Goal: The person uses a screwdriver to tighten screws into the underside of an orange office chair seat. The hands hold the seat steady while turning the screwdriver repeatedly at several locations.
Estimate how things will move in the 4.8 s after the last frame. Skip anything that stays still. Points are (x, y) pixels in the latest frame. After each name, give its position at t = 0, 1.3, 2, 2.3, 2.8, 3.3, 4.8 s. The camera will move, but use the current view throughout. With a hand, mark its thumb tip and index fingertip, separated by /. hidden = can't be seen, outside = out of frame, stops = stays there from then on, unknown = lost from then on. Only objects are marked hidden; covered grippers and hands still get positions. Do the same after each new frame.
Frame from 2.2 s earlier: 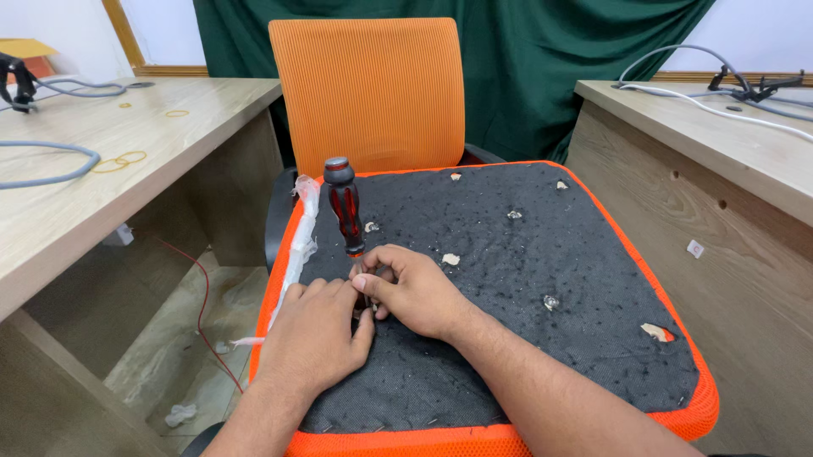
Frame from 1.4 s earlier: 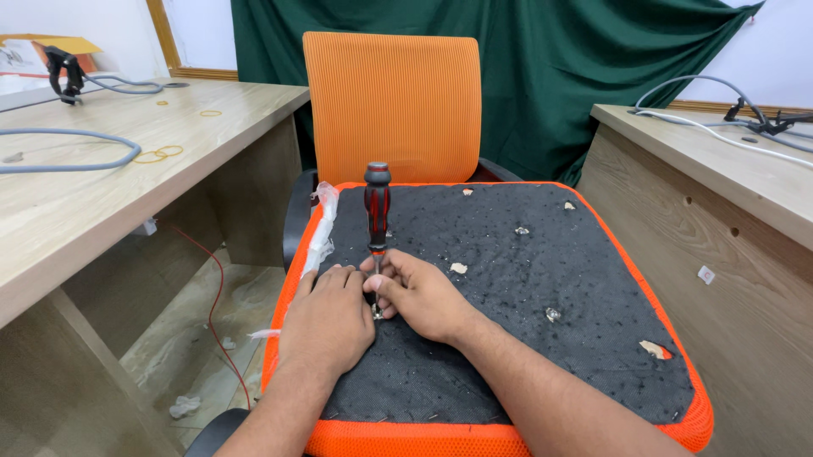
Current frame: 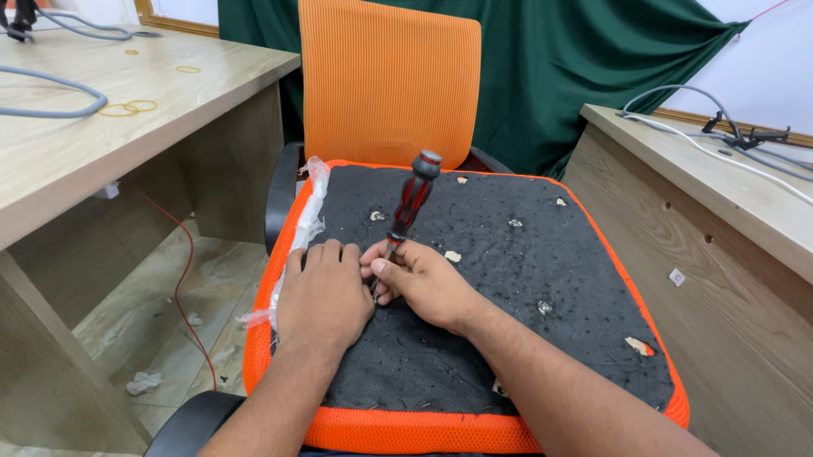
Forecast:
red and black screwdriver: (404, 218) (395, 205) (546, 248) (580, 262) (582, 269) (574, 278) (600, 240)
orange chair seat with black underside: (467, 282) (462, 283) (450, 276) (448, 279) (450, 280) stops
left hand: (360, 278)/(350, 265) (369, 281)/(353, 264) (509, 335)/(475, 262) (489, 293)/(495, 267) (464, 282)/(476, 272) (490, 288)/(492, 287) (542, 319)/(545, 302)
right hand: (375, 262)/(362, 264) (380, 256)/(379, 256) (492, 224)/(480, 223) (530, 244)/(517, 248) (533, 250)/(529, 259) (519, 257)/(514, 266) (571, 234)/(568, 245)

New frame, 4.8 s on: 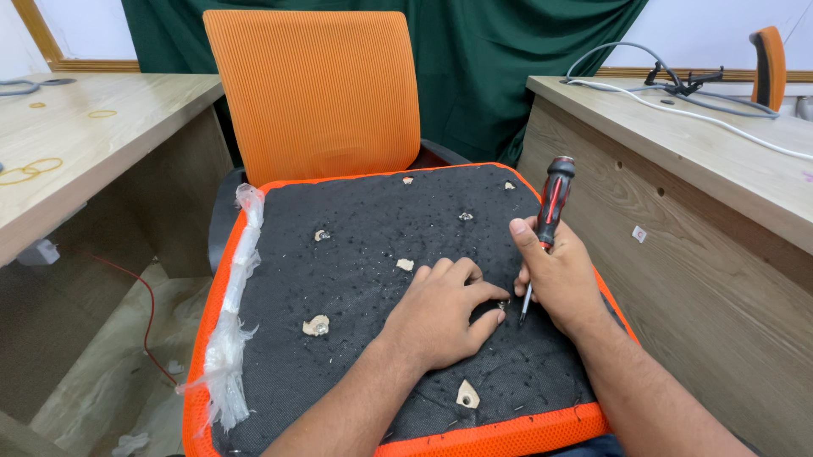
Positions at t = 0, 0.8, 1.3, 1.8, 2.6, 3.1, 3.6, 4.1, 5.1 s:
red and black screwdriver: (547, 226) (533, 214) (515, 208) (522, 211) (509, 215) (506, 210) (493, 208) (521, 207) (516, 226)
left hand: (501, 318)/(504, 299) (496, 303)/(496, 298) (507, 306)/(495, 295) (509, 307)/(494, 300) (511, 307)/(493, 297) (511, 307)/(488, 302) (512, 307)/(488, 299) (506, 308)/(495, 293) (496, 310)/(484, 280)
right hand: (518, 224)/(519, 235) (496, 223)/(511, 219) (512, 206)/(499, 212) (544, 185)/(507, 213) (519, 176)/(498, 208) (503, 171)/(496, 194) (497, 205)/(499, 198) (510, 222)/(498, 215) (501, 269)/(500, 262)

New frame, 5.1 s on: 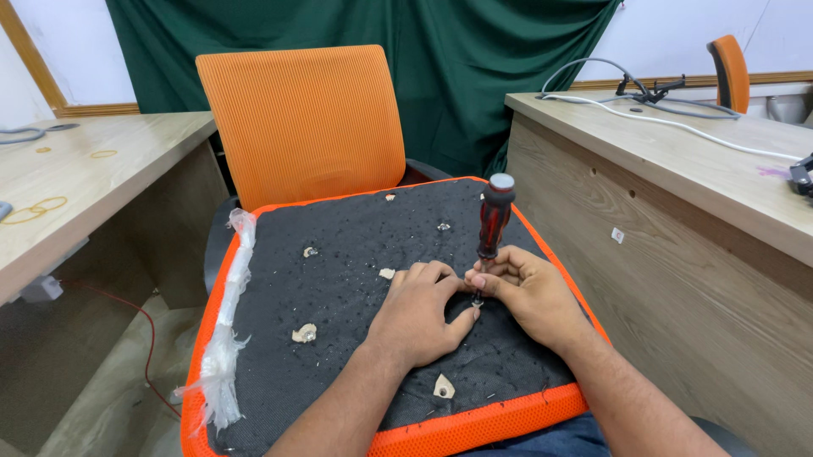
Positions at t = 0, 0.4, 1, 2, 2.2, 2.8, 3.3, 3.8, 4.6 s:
red and black screwdriver: (490, 235) (477, 220) (482, 224) (488, 226) (489, 222) (492, 219) (511, 240) (525, 215) (502, 220)
left hand: (474, 316)/(464, 288) (471, 313)/(457, 284) (465, 309)/(453, 287) (466, 311)/(458, 296) (466, 312)/(460, 297) (468, 311)/(468, 295) (465, 311)/(460, 287) (469, 319)/(466, 307) (469, 320)/(482, 279)
right hand: (479, 276)/(478, 270) (477, 266)/(468, 261) (477, 268)/(467, 265) (479, 273)/(469, 265) (481, 267)/(468, 260) (481, 266)/(473, 256) (477, 274)/(469, 270) (506, 242)/(498, 249) (491, 255)/(490, 269)

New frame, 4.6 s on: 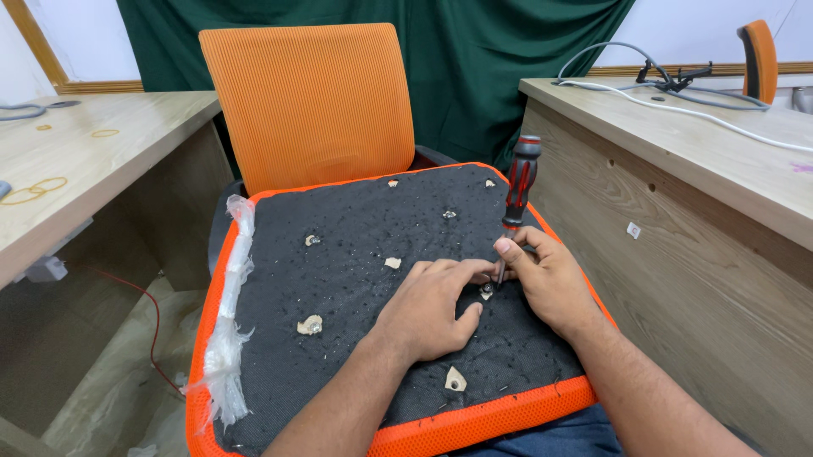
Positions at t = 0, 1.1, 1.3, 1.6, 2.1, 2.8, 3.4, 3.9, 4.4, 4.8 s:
red and black screwdriver: (514, 207) (451, 242) (445, 268) stops
left hand: (479, 309)/(493, 267) (462, 296)/(477, 269) (464, 286)/(461, 253) (459, 281)/(451, 256) stops
right hand: (502, 242)/(501, 257) (487, 262)/(484, 251) (480, 268)/(475, 262) (479, 272)/(490, 273) (478, 269)/(485, 274) (482, 263)/(487, 268) (479, 266)/(484, 271) (483, 266)/(485, 270) (472, 291)/(477, 289) (481, 268)/(486, 269)

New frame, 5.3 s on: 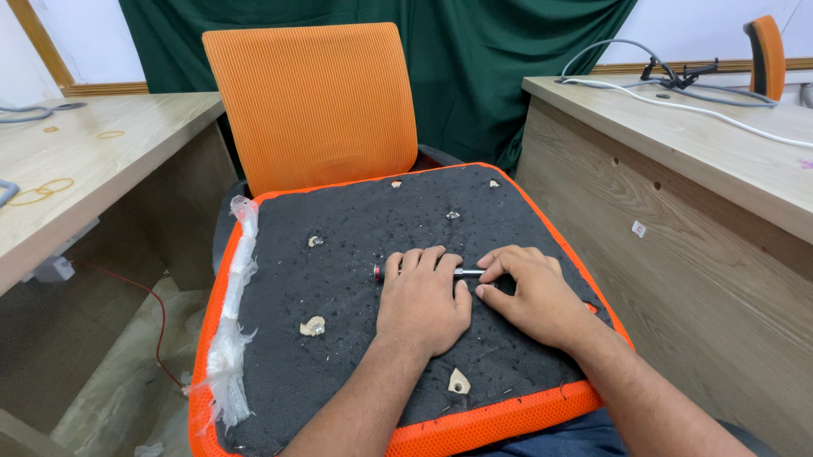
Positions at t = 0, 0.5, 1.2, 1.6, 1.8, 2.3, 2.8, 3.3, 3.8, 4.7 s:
right hand: (483, 293)/(485, 284) (482, 287)/(503, 281) (483, 288)/(495, 277) (485, 289)/(490, 282) (484, 287)/(500, 281) (483, 286)/(489, 282) (482, 286)/(498, 280) (484, 289)/(483, 282) (490, 291)/(488, 281) (476, 279)/(487, 268)

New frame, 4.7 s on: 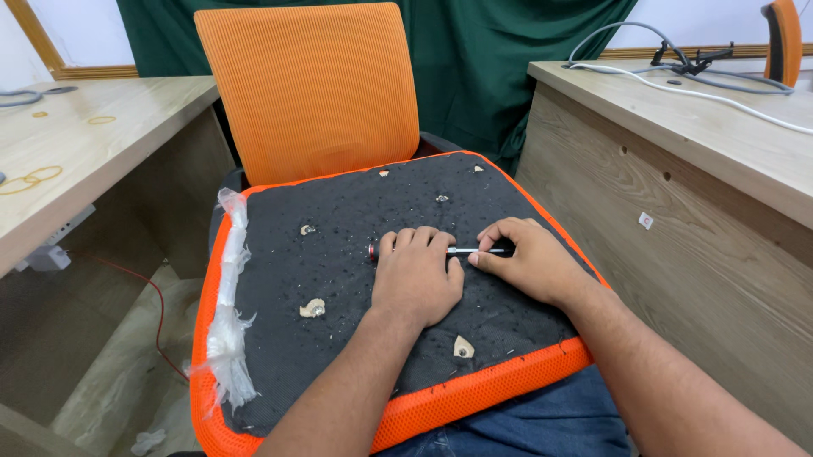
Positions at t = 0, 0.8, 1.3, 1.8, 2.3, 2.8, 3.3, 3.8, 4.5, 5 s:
red and black screwdriver: (440, 251) (440, 251) (437, 250) (437, 248) (427, 249) (398, 237) (524, 143) (554, 167) stops
left hand: (454, 263)/(447, 245) (453, 263)/(448, 244) (451, 264)/(447, 244) (448, 266)/(451, 245) (421, 276)/(422, 267) (446, 272)/(449, 254) (484, 270)/(485, 260) (488, 261)/(489, 247) (486, 257)/(490, 250) (474, 248)/(470, 245)
right hand: (475, 262)/(486, 250) (483, 267)/(479, 250) (478, 263)/(489, 245) (481, 256)/(490, 245) (474, 260)/(478, 251) (447, 246)/(448, 244) (530, 191)/(517, 188) (510, 213)/(511, 201) (508, 210)/(506, 195) (514, 206)/(511, 197)

